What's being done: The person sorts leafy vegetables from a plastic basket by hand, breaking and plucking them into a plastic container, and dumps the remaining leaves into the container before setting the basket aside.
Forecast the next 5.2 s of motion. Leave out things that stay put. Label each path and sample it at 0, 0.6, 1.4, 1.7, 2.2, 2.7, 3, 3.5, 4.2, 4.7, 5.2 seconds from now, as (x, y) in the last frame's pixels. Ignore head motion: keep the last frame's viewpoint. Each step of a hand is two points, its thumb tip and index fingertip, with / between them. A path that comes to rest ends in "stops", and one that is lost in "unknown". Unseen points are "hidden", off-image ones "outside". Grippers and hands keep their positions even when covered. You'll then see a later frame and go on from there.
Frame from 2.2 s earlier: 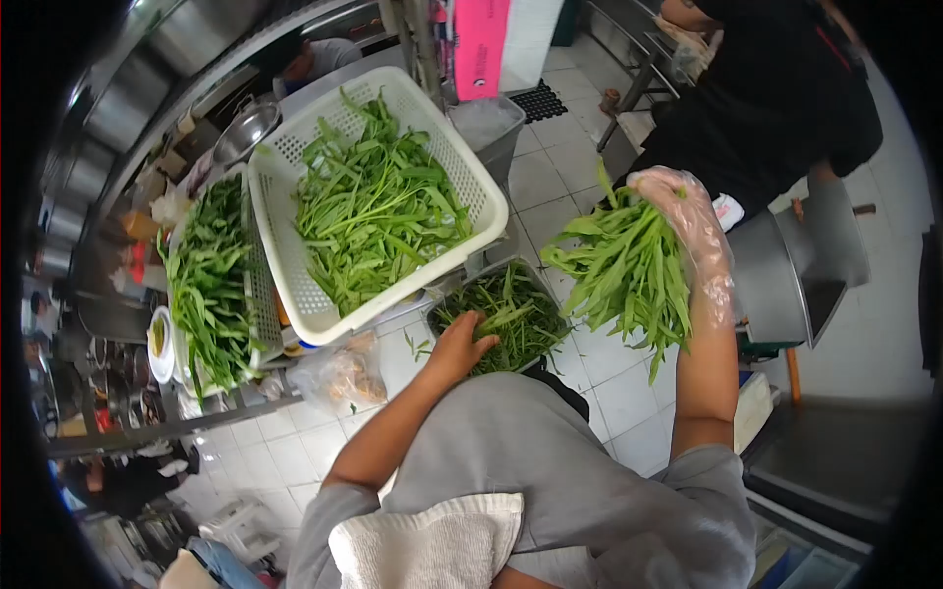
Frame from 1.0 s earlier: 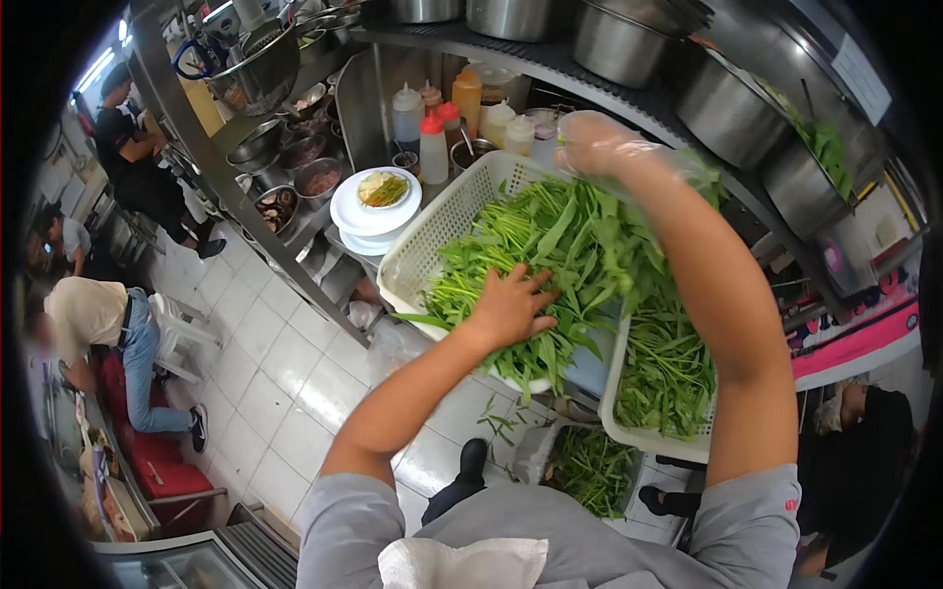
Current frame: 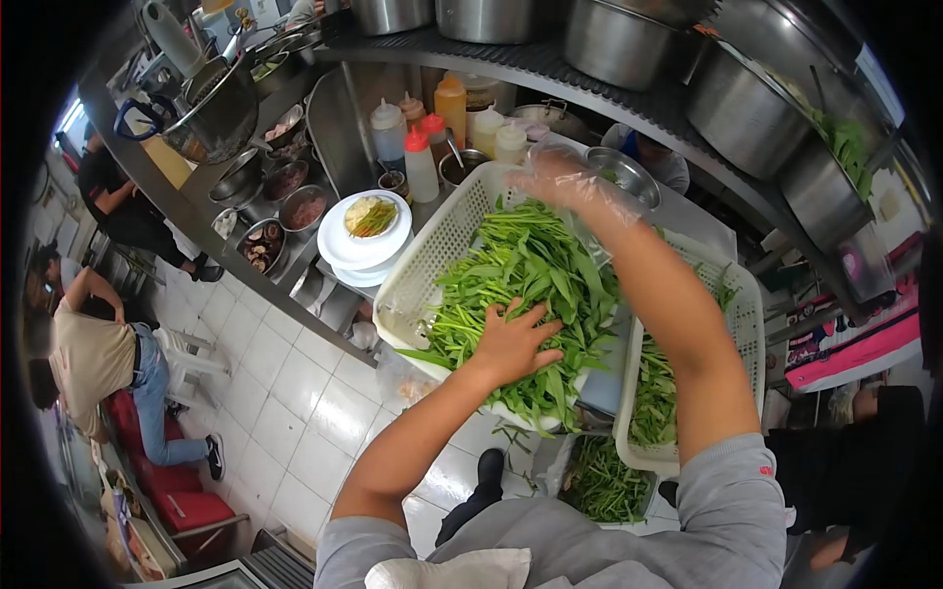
leafy green stalk: hidden hidden hidden hidden hidden (695, 366) (736, 354) (783, 393) (738, 513) hidden hidden
leafy green stalk: hidden hidden hidden hidden hidden hidden hidden hidden hidden (715, 383) (748, 344)
left hand: (557, 352)/(556, 321) (555, 349)/(555, 317) (573, 368)/(580, 331) (560, 387)/(551, 370) (705, 555)/(713, 536) (671, 375)/(672, 365) (712, 366)/(701, 357) (763, 417)/(758, 415) (736, 519)/(725, 523) (714, 386)/(710, 375) (721, 364)/(715, 354)
right hand: (504, 181)/(520, 164) (567, 279)/(553, 230) (620, 242)/(631, 199) (813, 428)/(804, 384) (763, 533)/(752, 526) (742, 537)/(731, 531) (728, 534)/(717, 530) (758, 525)/(750, 516) (750, 501)/(750, 502) (769, 544)/(759, 544) (743, 530)/(735, 530)

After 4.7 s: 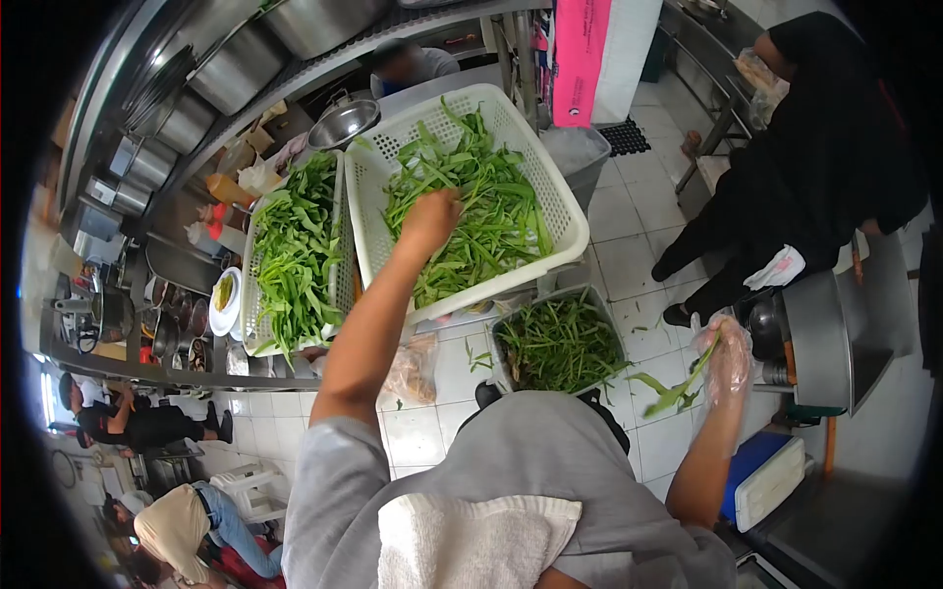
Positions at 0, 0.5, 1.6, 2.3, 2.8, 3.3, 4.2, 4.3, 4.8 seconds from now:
bunch of plucked green shoots: (682, 384) (633, 382) (585, 183) (682, 222) (624, 218) (660, 305) (670, 370) (660, 384) (595, 322)
leafy green stalk: (464, 199) (443, 144) (515, 232) (516, 216) (495, 285) (567, 301) hidden hidden hidden
leafy green stalk: hidden hidden hidden hidden hidden hidden (402, 113) (416, 124) (484, 187)
left hand: (459, 202)/(457, 196) (418, 185)/(417, 182) (466, 255)/(464, 249) (459, 237)/(465, 252) (470, 263)/(476, 269) (582, 339)/(578, 319) (409, 170)/(413, 166) (410, 178)/(415, 169) (444, 235)/(441, 230)
right hand: (729, 315)/(714, 323) (648, 319)/(637, 326) (577, 90)/(568, 97) (567, 221)/(560, 201) (514, 261)/(513, 251) (674, 252)/(668, 241) (692, 323)/(691, 318) (678, 321)/(675, 316) (564, 275)/(567, 265)

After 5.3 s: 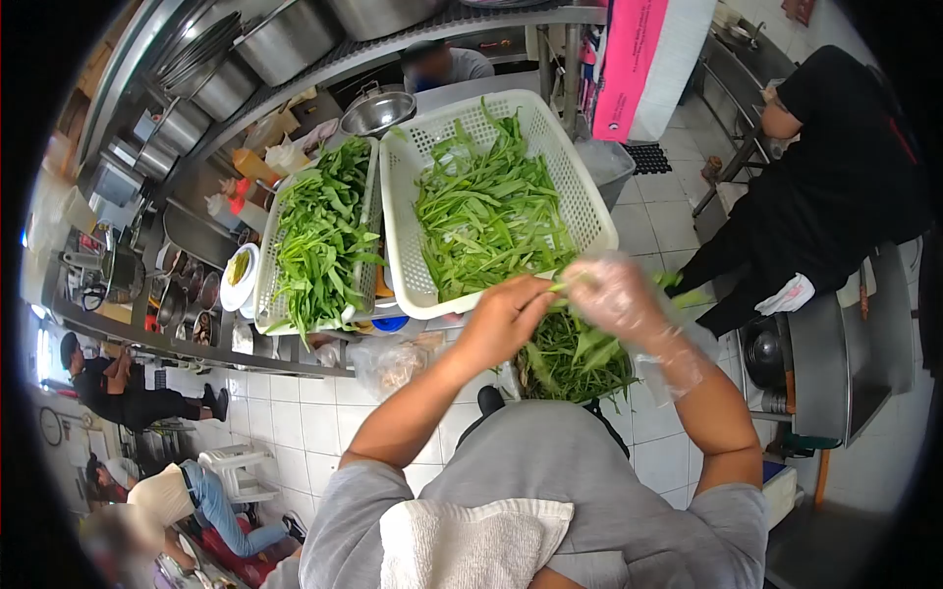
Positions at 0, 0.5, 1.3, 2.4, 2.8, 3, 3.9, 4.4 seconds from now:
bunch of plucked green shoots: (619, 317) (697, 348) (645, 367) (627, 243) (625, 255) (639, 276) (661, 372) (664, 268)
leafy green stalk: hidden hidden hidden (508, 254) (528, 266) (554, 273) hidden hidden
leafy green stalk: hidden hidden hidden hidden hidden hidden (506, 187) (546, 180)
left hand: (548, 296)/(555, 287) (542, 250)/(536, 242) (430, 212)/(430, 203) (503, 255)/(513, 260) (518, 265)/(518, 284) (542, 269)/(549, 286) (504, 215)/(491, 211) (485, 240)/(493, 239)
right hand: (576, 282)/(578, 281) (741, 283)/(729, 288) (652, 303)/(641, 306) (533, 257)/(517, 240) (540, 282)/(532, 263) (557, 271)/(561, 261) (684, 321)/(673, 322) (594, 242)/(598, 232)

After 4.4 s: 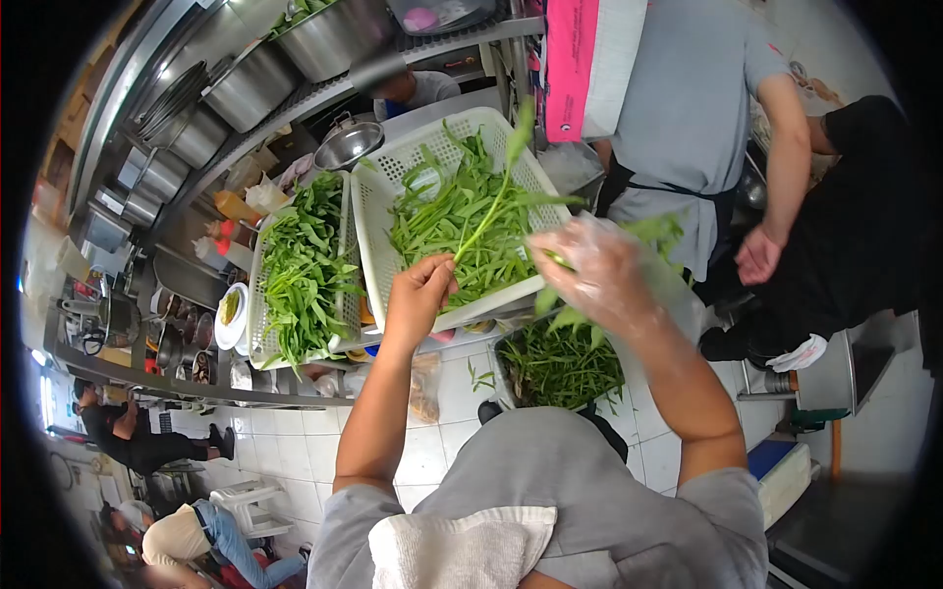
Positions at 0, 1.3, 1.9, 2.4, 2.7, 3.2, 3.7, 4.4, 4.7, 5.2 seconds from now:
bunch of plucked green shoots: (619, 265) (548, 360) (626, 410) (609, 399) (574, 352) (560, 181) (562, 199) (568, 224) (518, 233) (655, 187)
leafy green stalk: (501, 194) (551, 299) hidden hidden hidden hidden hidden hidden hidden hidden
branched leafy green stalk: hidden hidden (437, 190) (428, 130) (449, 190) (473, 240) (491, 244) (478, 283) (486, 266) (500, 247)
left hand: (449, 260)/(457, 258) (542, 293)/(562, 306) (425, 213)/(422, 206) (411, 189)/(412, 197) (421, 252)/(421, 262) (436, 284)/(430, 287) (452, 289)/(445, 289) (468, 299)/(460, 295) (460, 278)/(455, 280) (464, 291)/(453, 286)
right hand: (546, 249)/(548, 239) (556, 304)/(561, 283) (623, 366)/(632, 345) (598, 353)/(605, 333) (544, 305)/(549, 277) (494, 230)/(485, 219) (542, 133)/(544, 118) (476, 283)/(484, 277) (497, 150)/(499, 153) (689, 83)/(676, 77)

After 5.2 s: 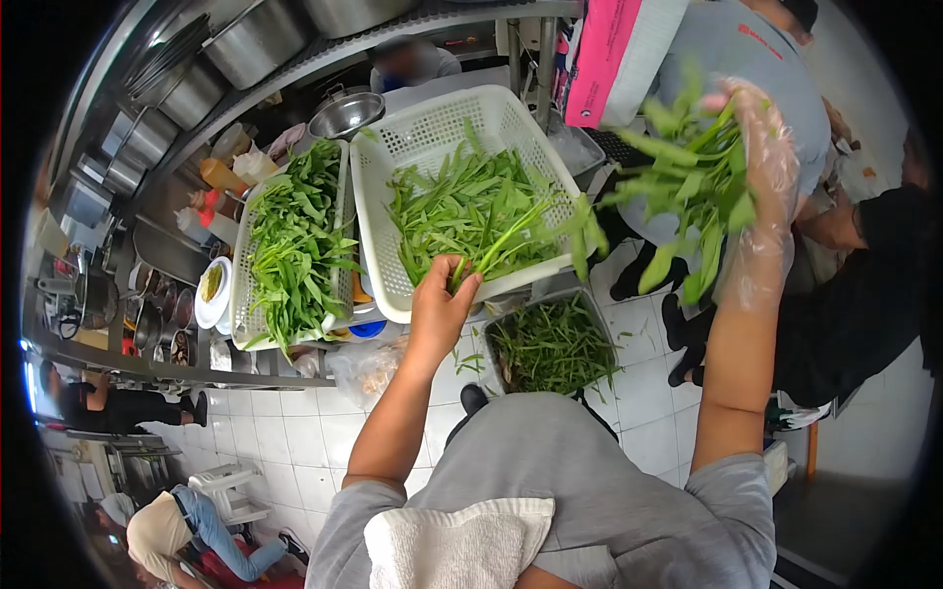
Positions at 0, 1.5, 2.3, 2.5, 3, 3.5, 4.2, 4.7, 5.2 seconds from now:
bunch of plucked green shoots: (693, 184) (574, 258) (678, 357) (671, 364) (654, 363) (651, 370) (659, 376) (661, 381) (630, 372)
branched leafy green stalk: (519, 228) (517, 277) hidden hidden hidden hidden hidden hidden hidden
handful of loose green leaves: hidden hidden (453, 254) (458, 250) (412, 169) (515, 235) hidden hidden hidden
left hand: (478, 272)/(466, 266) (508, 291)/(497, 282) (462, 234)/(462, 207) (458, 284)/(474, 235) (407, 160)/(412, 159) (515, 253)/(523, 238) (431, 207)/(434, 200) stops
right hand: (738, 93)/(724, 83) (571, 175)/(572, 176) (732, 289)/(720, 296) (719, 296)/(708, 302) (690, 301)/(679, 308) (687, 306)/(678, 311) (693, 321)/(685, 325) (687, 325)/(678, 331) (641, 313)/(634, 316)

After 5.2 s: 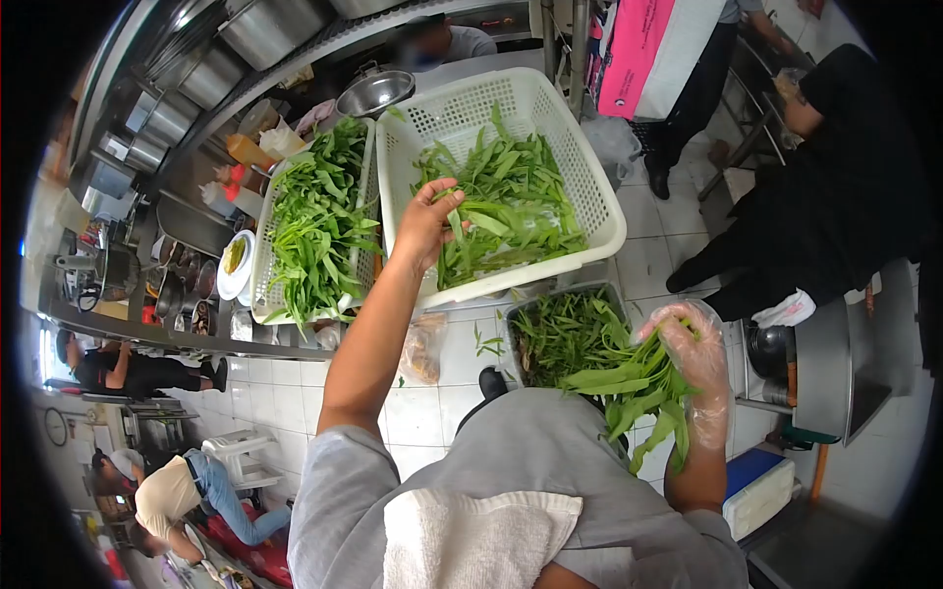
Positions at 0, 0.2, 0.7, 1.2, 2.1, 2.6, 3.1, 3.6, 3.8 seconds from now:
bunch of plucked green shoots: (642, 383) (637, 378) (614, 294) (570, 272) (673, 382) (665, 386) (618, 352) (644, 224) (640, 232)
small leafy green sprig: (480, 219) (492, 235) (512, 246) (516, 222) hidden hidden hidden hidden hidden
leafy green stalk: hidden hidden hidden hidden (489, 181) (473, 104) (498, 160) (530, 251) (538, 275)
left hand: (461, 189)/(458, 181) (472, 203)/(475, 194) (485, 218)/(494, 209) (472, 209)/(482, 201) (484, 191)/(479, 190) (448, 155)/(449, 153) (457, 210)/(470, 215) (505, 254)/(512, 272) (513, 269)/(524, 290)
right hand: (660, 321)/(653, 324) (657, 301)/(655, 295) (586, 203)/(589, 176) (559, 186)/(559, 175) (715, 324)/(714, 323) (697, 331)/(697, 332) (634, 280)/(637, 279) (541, 253)/(546, 250) (545, 274)/(551, 270)

